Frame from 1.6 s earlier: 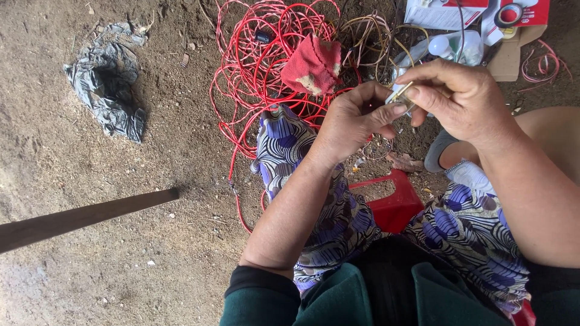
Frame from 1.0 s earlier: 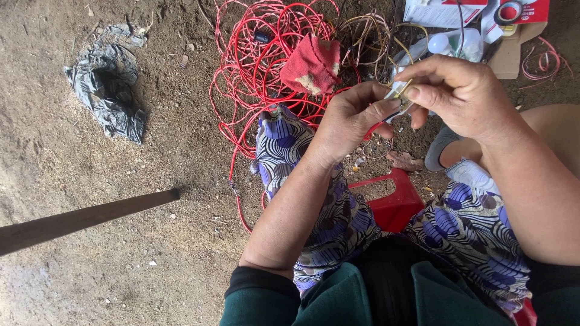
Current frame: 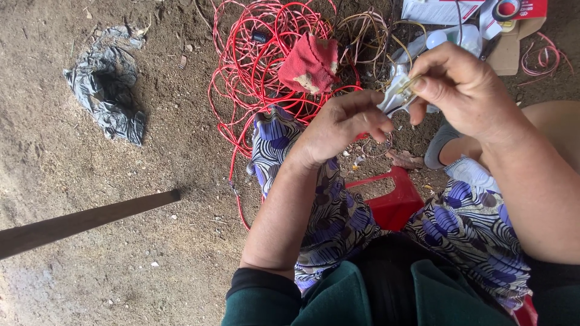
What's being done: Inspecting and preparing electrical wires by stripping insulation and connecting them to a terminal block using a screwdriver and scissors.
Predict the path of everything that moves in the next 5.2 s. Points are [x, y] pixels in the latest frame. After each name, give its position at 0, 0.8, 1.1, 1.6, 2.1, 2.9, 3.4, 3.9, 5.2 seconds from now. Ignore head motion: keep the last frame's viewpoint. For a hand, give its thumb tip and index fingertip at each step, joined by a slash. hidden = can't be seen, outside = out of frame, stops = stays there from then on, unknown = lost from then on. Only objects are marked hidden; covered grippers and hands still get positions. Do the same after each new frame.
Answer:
white plastic plug housing: [397, 93] [405, 92] [404, 91] [405, 87] [495, 21] hidden hidden hidden hidden
red cable with brass prongs: [364, 135] [387, 109] [385, 109] [388, 111] [369, 87] [343, 35] [340, 33] [350, 42] [406, 150]
scissors with gray-green handles: hidden hidden hidden hidden [471, 79] [471, 79] [465, 77] [488, 79] [490, 102]
left hand: [380, 119]/[392, 108] [387, 116]/[393, 101] [388, 114]/[391, 102] [390, 117]/[396, 101] [366, 96]/[370, 89] [344, 38]/[347, 36] [339, 35]/[346, 29] [353, 47]/[360, 44] [399, 166]/[414, 144]
right hand: [415, 87]/[415, 81] [423, 89]/[420, 74] [420, 85]/[419, 73] [421, 98]/[408, 66] [511, 25]/outside outside [462, 77]/[482, 72] [484, 86]/[483, 84] [420, 150]/[466, 122]

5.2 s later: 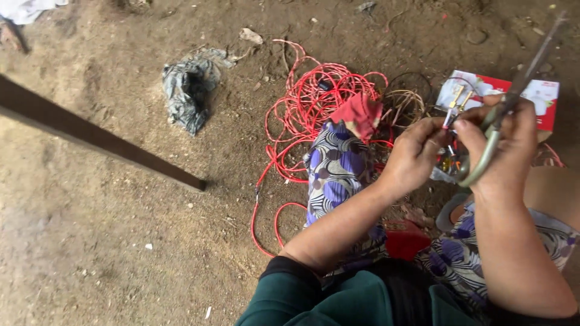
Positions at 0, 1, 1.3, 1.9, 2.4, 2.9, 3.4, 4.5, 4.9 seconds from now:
red cable with brass prongs: [446, 127] [415, 74] [415, 75] [408, 82] [407, 85] [405, 90] [403, 89] [408, 86] [409, 85]
scissors with gray-green handles: [504, 109] [475, 115] [469, 121] [469, 124] [468, 127] [465, 130] [461, 137] [458, 127] [454, 130]
left hand: [440, 134]/[451, 127] [413, 83]/[414, 77] [411, 83]/[412, 75] [400, 88]/[406, 78] [399, 90]/[406, 81] [398, 95]/[404, 86] [398, 95]/[404, 86] [401, 92]/[408, 89] [402, 92]/[409, 89]
right hand: [456, 124]/[489, 103] [463, 124]/[473, 89] [474, 122]/[467, 94] [478, 118]/[465, 99] [478, 120]/[464, 101] [475, 128]/[463, 105] [459, 147]/[452, 114] [460, 128]/[455, 102] [456, 134]/[450, 105]

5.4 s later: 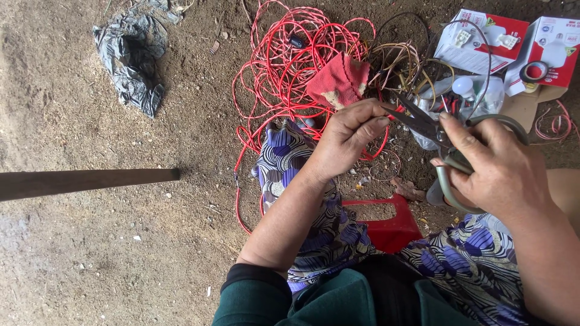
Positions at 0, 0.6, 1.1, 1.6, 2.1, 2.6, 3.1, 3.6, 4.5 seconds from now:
red cable with brass prongs: [397, 110] [393, 118] [394, 105] [392, 110] [390, 112] [390, 113] [391, 112] [385, 109] [417, 129]
scissors with gray-green handles: [447, 139] [443, 146] [458, 149] [438, 151] [442, 139] [431, 143] [427, 145] [427, 141] [538, 109]
left hand: [385, 119]/[396, 121] [386, 124]/[388, 127] [385, 116]/[396, 104] [384, 117]/[399, 114] [387, 119]/[398, 116] [384, 123]/[391, 123] [383, 120]/[381, 127] [383, 117]/[381, 123] [414, 139]/[418, 137]
right hand: [437, 160]/[445, 118] [453, 167]/[443, 123] [441, 196]/[443, 116] [447, 183]/[426, 162] [414, 188]/[448, 108] [408, 201]/[432, 115] [415, 172]/[431, 118] [441, 151]/[431, 113] [463, 136]/[507, 103]

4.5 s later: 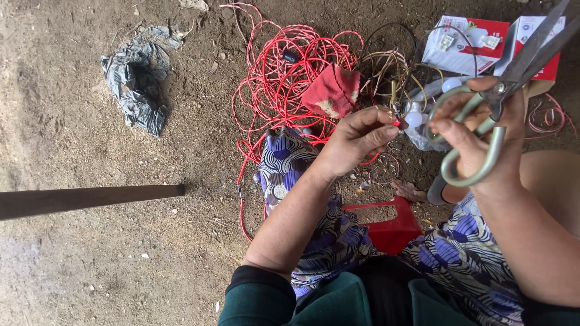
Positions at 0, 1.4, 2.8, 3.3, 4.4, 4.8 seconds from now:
red cable with brass prongs: [396, 122] [403, 115] [375, 110] [368, 114] [374, 104] [368, 104]
scissors with gray-green handles: [498, 94] [475, 81] [416, 129] [416, 127] stops
left hand: [393, 132]/[398, 130] [400, 126]/[404, 114] [370, 122]/[375, 115] [368, 121]/[366, 127] [374, 112]/[376, 108] [374, 112]/[369, 105]
right hand: [437, 125]/[470, 91] [455, 116]/[457, 74] [409, 168]/[410, 110] [407, 144]/[410, 103] [408, 185]/[412, 111] [401, 172]/[419, 103]

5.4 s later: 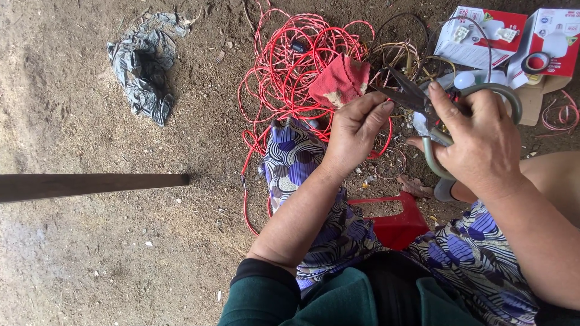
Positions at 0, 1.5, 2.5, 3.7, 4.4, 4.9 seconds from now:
red cable with brass prongs: [388, 100] [455, 166] [439, 166] [314, 139] [300, 117] [222, 76]
scissors with gray-green handles: [432, 116] [474, 166] [553, 142] [384, 183] [448, 148] [465, 151]
left hand: [391, 106]/[392, 107] [446, 172]/[444, 150] [350, 147]/[369, 154] [319, 132]/[310, 133] [294, 111]/[283, 102] [175, 63]/[176, 66]
right hand: [414, 144]/[432, 88] [462, 178]/[467, 148] [534, 154]/[532, 128] [380, 187]/[387, 179] [462, 138]/[441, 136] [469, 159]/[453, 155]

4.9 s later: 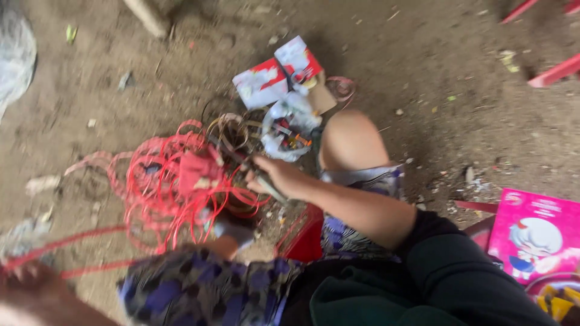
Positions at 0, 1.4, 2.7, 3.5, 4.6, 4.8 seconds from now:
red cable with brass prongs: [59, 245] [148, 173] [145, 202] [139, 207] [119, 221] [116, 224]
scissors with gray-green handles: [249, 168] [237, 142] [205, 203] [209, 229] [205, 236] [209, 237]
left hand: outside [69, 186]/[50, 194] [115, 180]/[138, 190] [104, 184]/[129, 196] [89, 194]/[111, 211] [88, 195]/[109, 213]
right hand: [254, 170]/[248, 174] [231, 169]/[213, 137] [205, 207]/[213, 220] [208, 233]/[218, 246] [206, 226]/[219, 257] [208, 229]/[226, 257]

